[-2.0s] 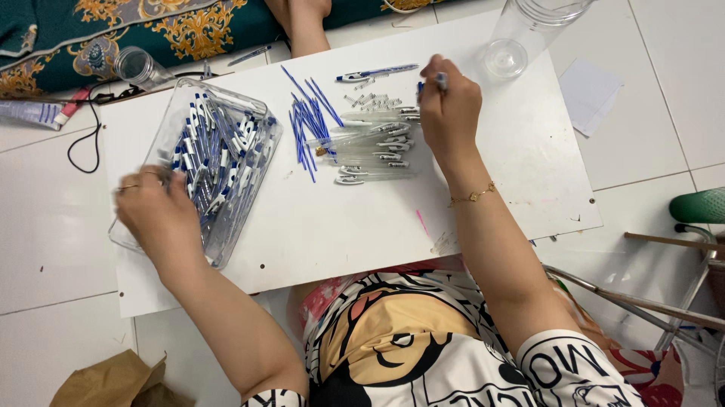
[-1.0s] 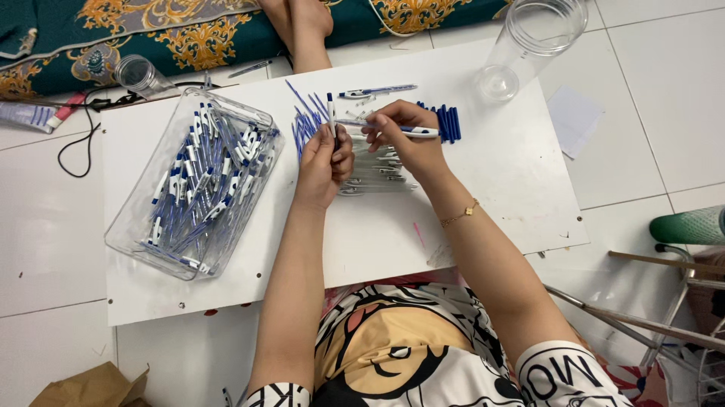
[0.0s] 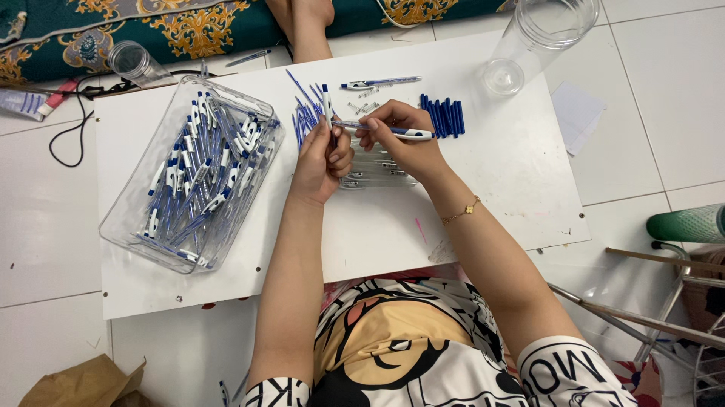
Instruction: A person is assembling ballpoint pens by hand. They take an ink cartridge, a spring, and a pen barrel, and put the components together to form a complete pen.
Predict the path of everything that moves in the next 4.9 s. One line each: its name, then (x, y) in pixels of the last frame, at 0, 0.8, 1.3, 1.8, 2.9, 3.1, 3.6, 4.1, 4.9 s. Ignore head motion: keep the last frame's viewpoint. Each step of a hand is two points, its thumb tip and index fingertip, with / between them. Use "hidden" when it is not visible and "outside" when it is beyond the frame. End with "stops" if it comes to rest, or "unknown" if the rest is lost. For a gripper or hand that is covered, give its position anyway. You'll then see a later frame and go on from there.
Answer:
blue and white ballpoint pen: (385, 130) (402, 124) (440, 109) (398, 130) (379, 168) (448, 117) (445, 104) (451, 106) (409, 144)
clear pen barrel with white clip: (330, 115) (380, 164) (358, 137) (344, 125) (345, 122) (355, 132) (370, 147) (355, 136) (351, 168)
dark blue pen plunger: (325, 88) (353, 93) (370, 97) (347, 85) (350, 85) (365, 95) (419, 87) (434, 119) hidden
left hand: (323, 117)/(337, 133) (382, 150)/(382, 169) (355, 134)/(363, 147) (337, 121)/(349, 136) (340, 122)/(351, 134) (348, 129)/(359, 144) (368, 142)/(374, 157) (352, 132)/(364, 138) (365, 155)/(363, 170)
right hand: (367, 120)/(360, 121) (384, 132)/(405, 152) (493, 67)/(442, 98) (381, 113)/(370, 123) (356, 132)/(370, 130) (418, 90)/(412, 112) (415, 80)/(406, 99) (443, 109)/(458, 113) (382, 129)/(377, 151)

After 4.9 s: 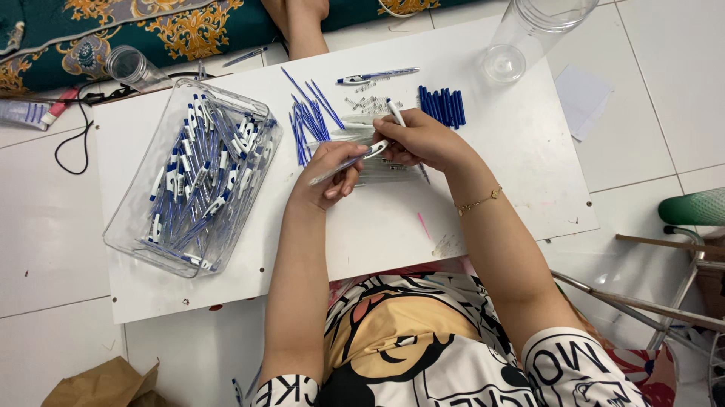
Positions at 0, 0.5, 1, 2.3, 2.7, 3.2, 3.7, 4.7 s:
blue and white ballpoint pen: (407, 136) (451, 100) (417, 96) (425, 95) (467, 72) (317, 210) (351, 172) (420, 92)
clear pen barrel with white clip: (349, 163) (345, 153) (361, 116) (336, 104) (282, 112) (252, 130) (267, 131) (289, 166)
blue ink cartridge: hidden (400, 106) (386, 94) (401, 85) (421, 74) (304, 167) (305, 175) (305, 175)
left hand: (362, 149)/(361, 165) (355, 133)/(354, 155) (351, 126)/(359, 111) (333, 116)/(337, 103) (284, 111)/(292, 128) (237, 122)/(256, 133) (255, 118)/(273, 131) (300, 149)/(296, 145)
right hand: (378, 121)/(374, 145) (422, 85)/(418, 91) (400, 83)/(398, 93) (422, 85)/(411, 79) (456, 49)/(441, 69) (312, 184)/(306, 185) (320, 184)/(317, 159) (418, 88)/(413, 84)

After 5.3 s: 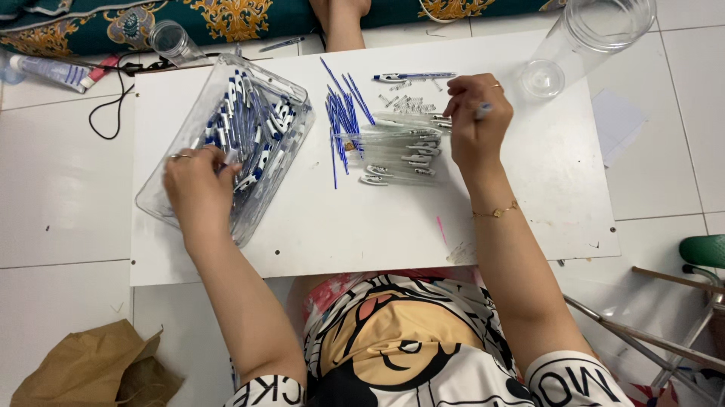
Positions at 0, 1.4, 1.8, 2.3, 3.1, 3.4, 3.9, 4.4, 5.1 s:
blue and white ballpoint pen: (481, 111) (402, 153) (421, 109) (421, 111) (458, 110) (431, 114) (415, 130) (477, 96) (487, 92)
clear pen barrel with white clip: (230, 159) (355, 112) (393, 157) (393, 158) (376, 131) (368, 124) (369, 125) (382, 131) (391, 142)
dark blue pen plunger: hidden (352, 89) hidden hidden (389, 99) (375, 91) (373, 88) (396, 94) (474, 114)
left hand: (241, 164)/(222, 160) (347, 109)/(365, 129) (400, 134)/(400, 157) (401, 136)/(398, 158) (375, 123)/(380, 134) (364, 117)/(373, 126) (363, 115)/(376, 126) (378, 123)/(385, 139) (393, 130)/(399, 144)
right hand: (474, 85)/(448, 94) (372, 139)/(380, 142) (409, 114)/(415, 137) (403, 113)/(417, 135) (480, 65)/(426, 99) (405, 108)/(409, 108) (389, 119)/(396, 116) (465, 71)/(452, 110) (479, 105)/(498, 103)

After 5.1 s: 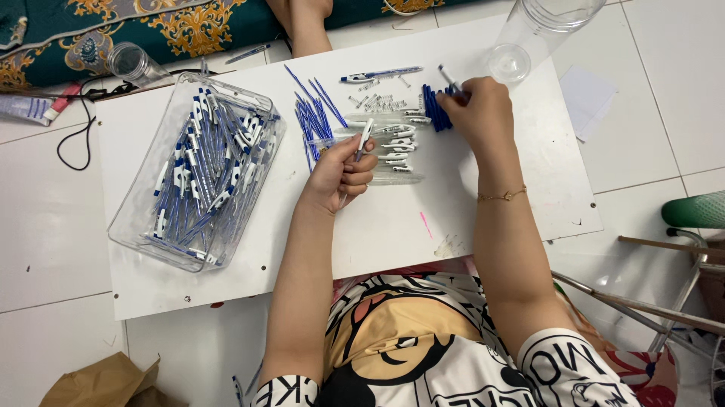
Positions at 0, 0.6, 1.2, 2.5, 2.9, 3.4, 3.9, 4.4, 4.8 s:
blue and white ballpoint pen: (452, 84) (434, 90) (394, 114) (451, 79) (449, 69) (318, 215) (341, 174) (367, 128) (381, 136)
clear pen barrel with white clip: (361, 145) (366, 142) (337, 132) (316, 127) (292, 116) (242, 131) (252, 131) (335, 148) hidden
blue ink cartridge: hidden hidden hidden (416, 96) (415, 71) (310, 166) (307, 174) stops
left hand: (362, 132)/(370, 145) (366, 134)/(372, 151) (350, 129)/(361, 120) (333, 123)/(331, 108) (296, 121)/(284, 108) (243, 125)/(264, 119) (252, 121)/(273, 118) (361, 142)/(348, 135) (286, 169)/(280, 152)
right hand: (446, 97)/(464, 94) (420, 82)/(426, 111) (377, 120)/(376, 132) (444, 87)/(446, 103) (438, 66)/(439, 83) (324, 186)/(320, 187) (321, 196)/(342, 164) (343, 140)/(349, 133) (375, 142)/(372, 134)

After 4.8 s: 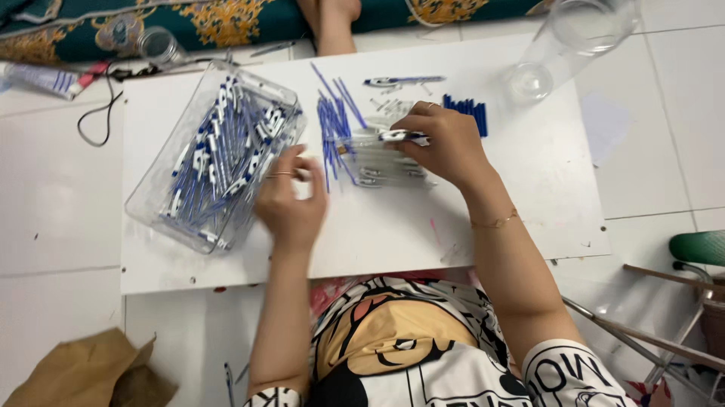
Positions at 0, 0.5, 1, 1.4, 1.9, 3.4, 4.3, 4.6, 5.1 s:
blue and white ballpoint pen: (402, 137) (367, 145) (371, 139) (451, 120) (429, 124) (436, 93) (425, 128) (409, 159) (433, 93)
clear pen barrel with white clip: hidden hidden hidden (221, 137) (364, 110) (393, 151) (372, 126) (372, 120) (389, 136)
dark blue pen plunger: hidden hidden hidden hidden (364, 81) (415, 118) (381, 89) (381, 82) (408, 95)
left hand: (307, 160)/(303, 144) (231, 168)/(217, 160) (224, 170)/(204, 168) (251, 113)/(259, 106) (351, 99)/(371, 106) (393, 136)/(403, 151) (367, 117)/(384, 124) (366, 116)/(379, 121) (386, 126)/(400, 136)
right hand: (396, 142)/(394, 134) (375, 151)/(375, 138) (378, 143)/(377, 130) (435, 93)/(393, 102) (394, 115)/(396, 112) (416, 94)/(423, 129) (390, 112)/(394, 119) (383, 119)/(390, 128) (397, 98)/(398, 109)

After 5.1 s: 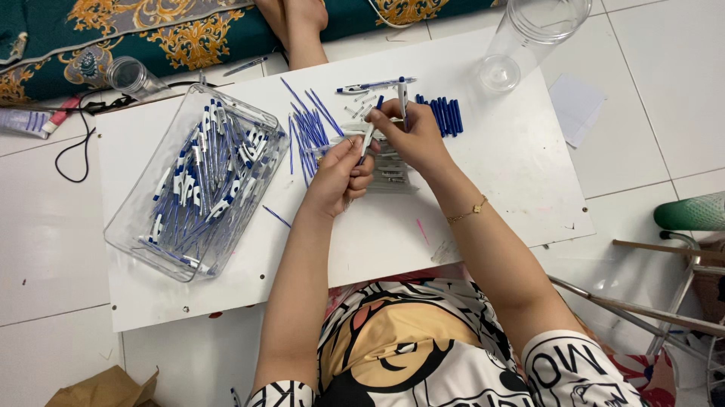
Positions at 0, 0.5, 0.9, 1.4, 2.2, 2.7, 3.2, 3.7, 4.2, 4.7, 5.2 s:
blue and white ballpoint pen: (402, 102) (451, 75) (442, 99) (385, 111) (378, 121) (486, 97) (466, 166) (481, 157) (495, 156) (487, 158) (486, 161)
clear pen barrel with white clip: (365, 147) (357, 144) (353, 142) (350, 138) (331, 160) (330, 219) (332, 230) (340, 187) (354, 102) (353, 134) (353, 134)
dark blue pen plunger: (378, 106) (449, 100) (437, 110) hidden hidden hidden hidden hidden hidden hidden hidden
left hand: (360, 138)/(376, 146) (353, 135)/(369, 145) (347, 133)/(364, 140) (366, 142)/(367, 136) (310, 134)/(320, 123) (317, 189)/(314, 169) (324, 221)/(310, 222) (345, 185)/(334, 187) (347, 115)/(343, 102) (347, 159)/(344, 151) (361, 163)/(349, 151)
right hand: (368, 111)/(370, 120) (442, 86)/(462, 105) (441, 115)/(452, 115) (374, 111)/(362, 140) (371, 130)/(365, 151) (477, 118)/(464, 121) (461, 178)/(467, 179) (478, 162)/(479, 166) (494, 159)/(496, 168) (489, 163)/(488, 166) (487, 166)/(487, 168)

